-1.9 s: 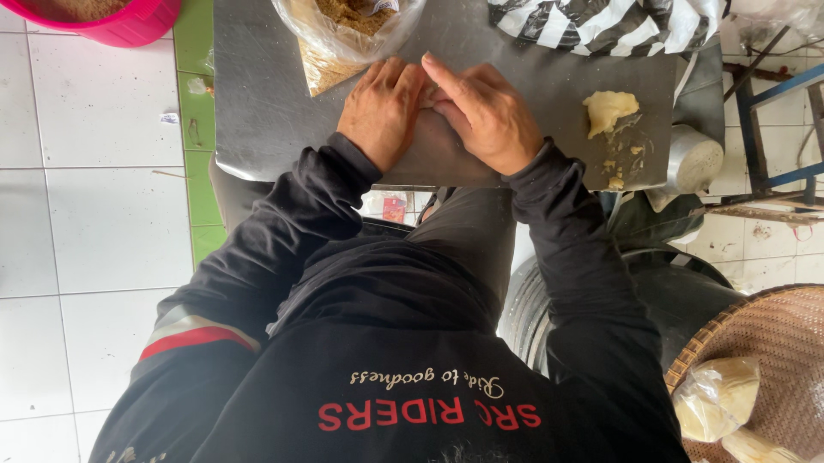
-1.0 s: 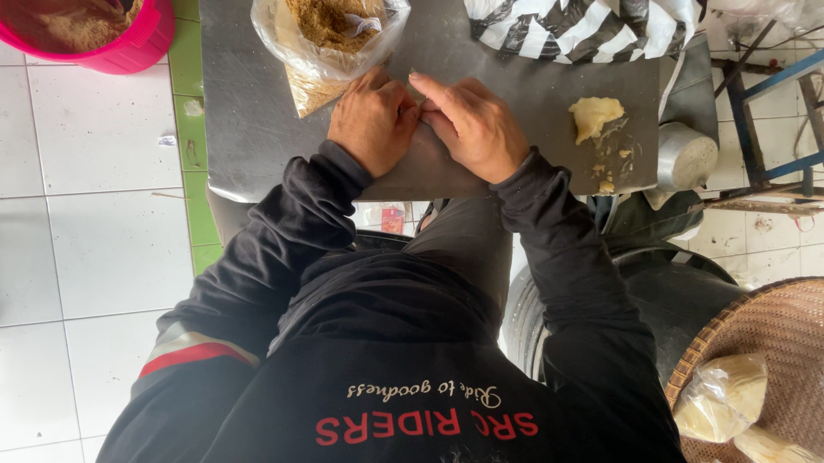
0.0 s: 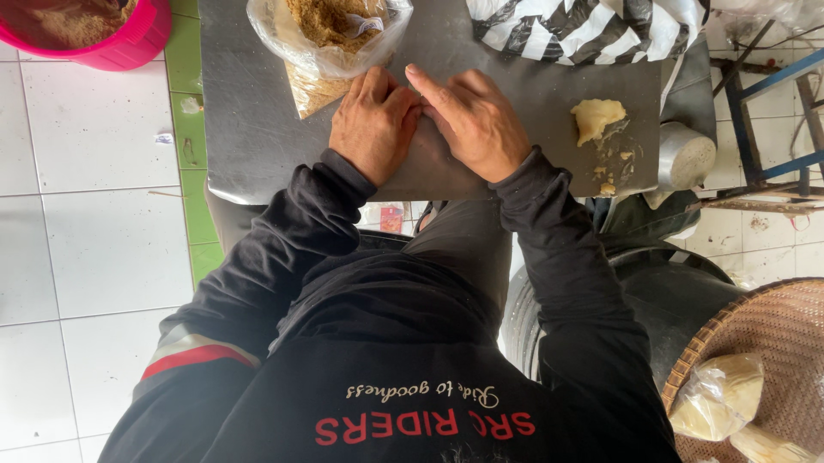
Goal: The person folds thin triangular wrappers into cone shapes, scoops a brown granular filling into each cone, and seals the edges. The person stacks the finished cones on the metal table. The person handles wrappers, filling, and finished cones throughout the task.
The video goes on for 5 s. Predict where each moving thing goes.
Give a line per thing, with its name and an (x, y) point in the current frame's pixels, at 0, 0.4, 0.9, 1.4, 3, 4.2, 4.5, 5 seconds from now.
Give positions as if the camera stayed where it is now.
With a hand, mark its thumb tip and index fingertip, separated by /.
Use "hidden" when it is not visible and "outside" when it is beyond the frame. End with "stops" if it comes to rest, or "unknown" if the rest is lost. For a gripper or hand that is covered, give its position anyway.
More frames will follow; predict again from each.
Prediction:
small rolled filled wrapper: (421, 99) (417, 95) (415, 98) (412, 93) (389, 32) hidden hidden hidden
black-and-white striped plastic bag of rolls: (583, 26) (583, 26) (583, 26) (583, 26) (583, 26) outside outside (540, 36)
left hand: (417, 109)/(412, 104) (412, 103)/(409, 99) (411, 101)/(406, 93) (408, 96)/(402, 91) (329, 123)/(313, 90) outside outside (341, 165)/(291, 92)
right hand: (430, 108)/(411, 65) (427, 107)/(410, 59) (424, 101)/(406, 60) (427, 100)/(410, 58) (403, 41)/outside outside outside (595, 179)/(604, 147)

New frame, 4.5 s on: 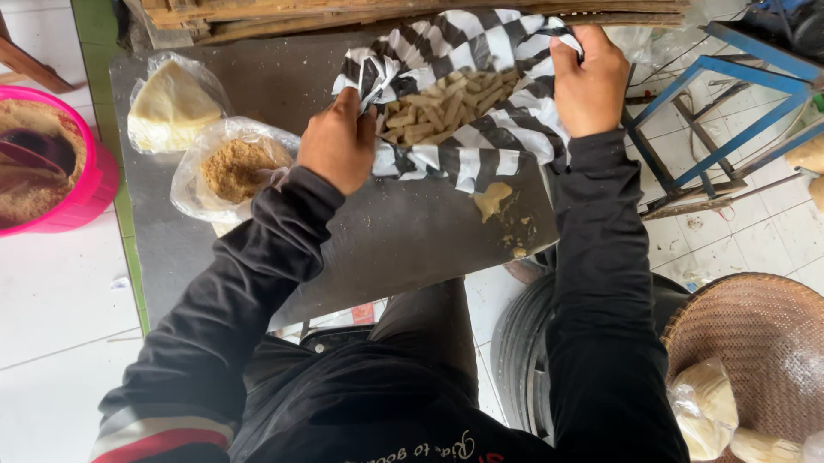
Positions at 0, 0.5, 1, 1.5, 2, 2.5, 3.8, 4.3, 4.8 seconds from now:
black-and-white striped plastic bag of rolls: (457, 100) (478, 170) stops
clear plastic bag of wrappers: (175, 105) (175, 105) hidden hidden hidden hidden hidden (353, 288) (328, 251)
left hand: (374, 105)/(360, 109) (313, 321)/(259, 283) outside outside outside (381, 367)/(329, 270) unknown
right hand: (553, 42)/(561, 23) (527, 263)/(526, 234) outside outside outside outside (439, 418)/(438, 379) (383, 355)/(407, 348) (413, 314)/(417, 312)

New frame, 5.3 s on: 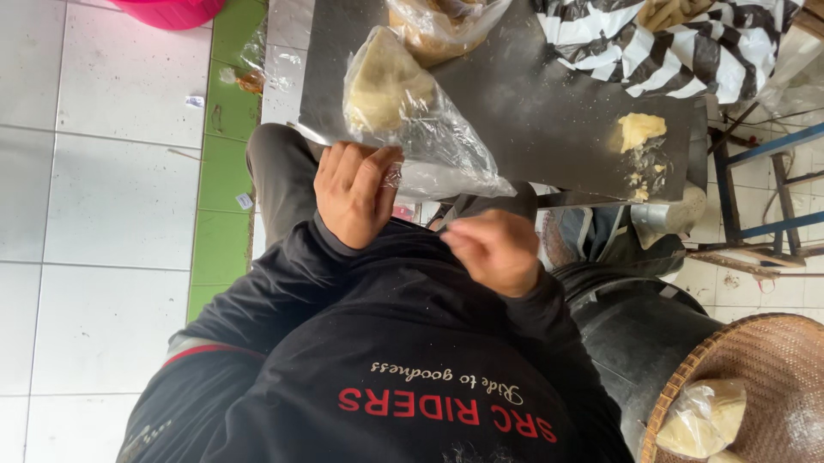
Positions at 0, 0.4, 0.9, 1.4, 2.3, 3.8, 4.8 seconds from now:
clear plastic bag of wrappers: (402, 103) (398, 109) (402, 94) (402, 98) (395, 111) outside hidden
stack of triangular wrappers: hidden hidden hidden hidden hidden (555, 218) (510, 61)
left hand: (400, 169)/(401, 144) (406, 195)/(413, 170) (376, 130)/(357, 103) (381, 112)/(364, 90) (372, 117)/(353, 82) outside unknown
right hand: (454, 219)/(462, 205) (414, 138)/(397, 111) (402, 117)/(396, 74) (415, 105)/(416, 84) (401, 148)/(397, 101) (569, 235)/(561, 221) (501, 115)/(505, 86)

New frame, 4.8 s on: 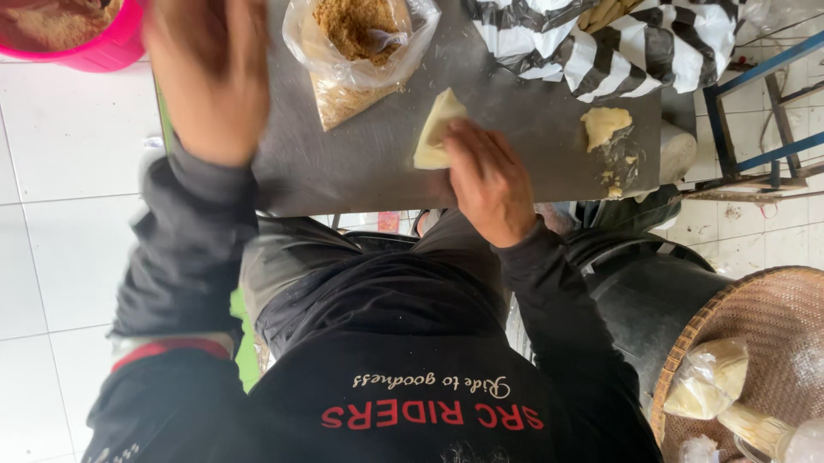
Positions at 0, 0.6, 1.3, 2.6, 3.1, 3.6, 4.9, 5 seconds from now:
black-and-white striped plastic bag of rolls: (605, 36) (605, 36) (605, 36) (605, 36) (601, 12) (639, 32) stops
stack of triangular wrappers: (440, 131) (358, 193) (361, 206) hidden (341, 155) stops
single thin triangular wrapper: hidden hidden (428, 152) (452, 77) stops
right hand: (452, 154)/(450, 127) (371, 230)/(375, 206) (470, 145)/(454, 143) outside outside (685, 16)/outside (452, 105)/(453, 91) (449, 102)/(450, 94)

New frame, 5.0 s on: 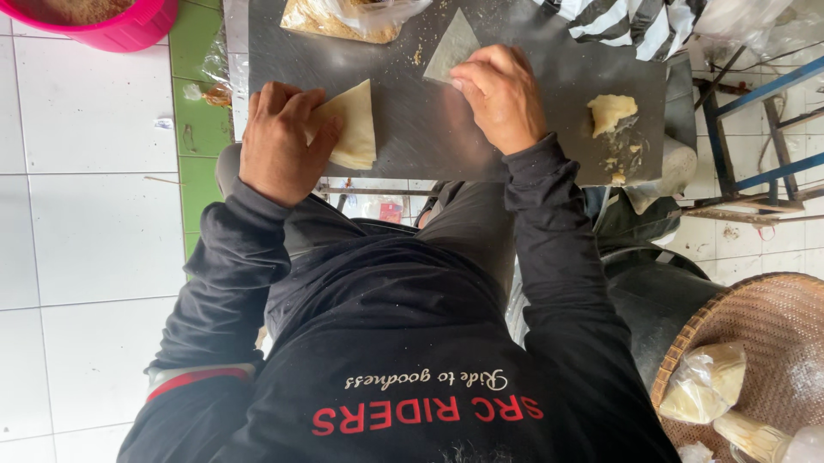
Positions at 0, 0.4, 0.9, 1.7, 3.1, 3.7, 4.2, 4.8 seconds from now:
single thin triangular wrapper: (452, 51) (460, 36) (495, 55) (554, 88) (552, 81) (556, 79) (563, 73) (564, 73)
left hand: (332, 122)/(319, 94) (329, 121)/(314, 90) (422, 170)/(420, 115) (536, 66)/outside (489, 72)/(456, 10) (494, 105)/(447, 39) (417, 3)/outside (439, 99)/(459, 27)
right hand: (457, 82)/(458, 73) (480, 41)/(480, 41) unknown

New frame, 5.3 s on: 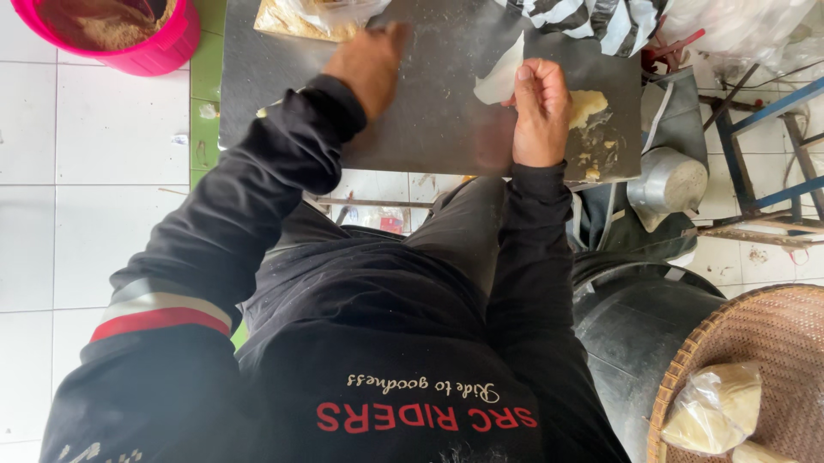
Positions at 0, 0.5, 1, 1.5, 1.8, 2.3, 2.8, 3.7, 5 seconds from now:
single thin triangular wrapper: (500, 73) (498, 77) outside (417, 39) stops
right hand: (522, 69)/(517, 73) (521, 72)/(516, 74) (470, 27)/(473, 24) (434, 68)/(427, 59) (419, 74)/(411, 45) (252, 195)/(227, 216) (297, 136)/(296, 125) (299, 123)/(295, 116) (303, 122)/(307, 115)

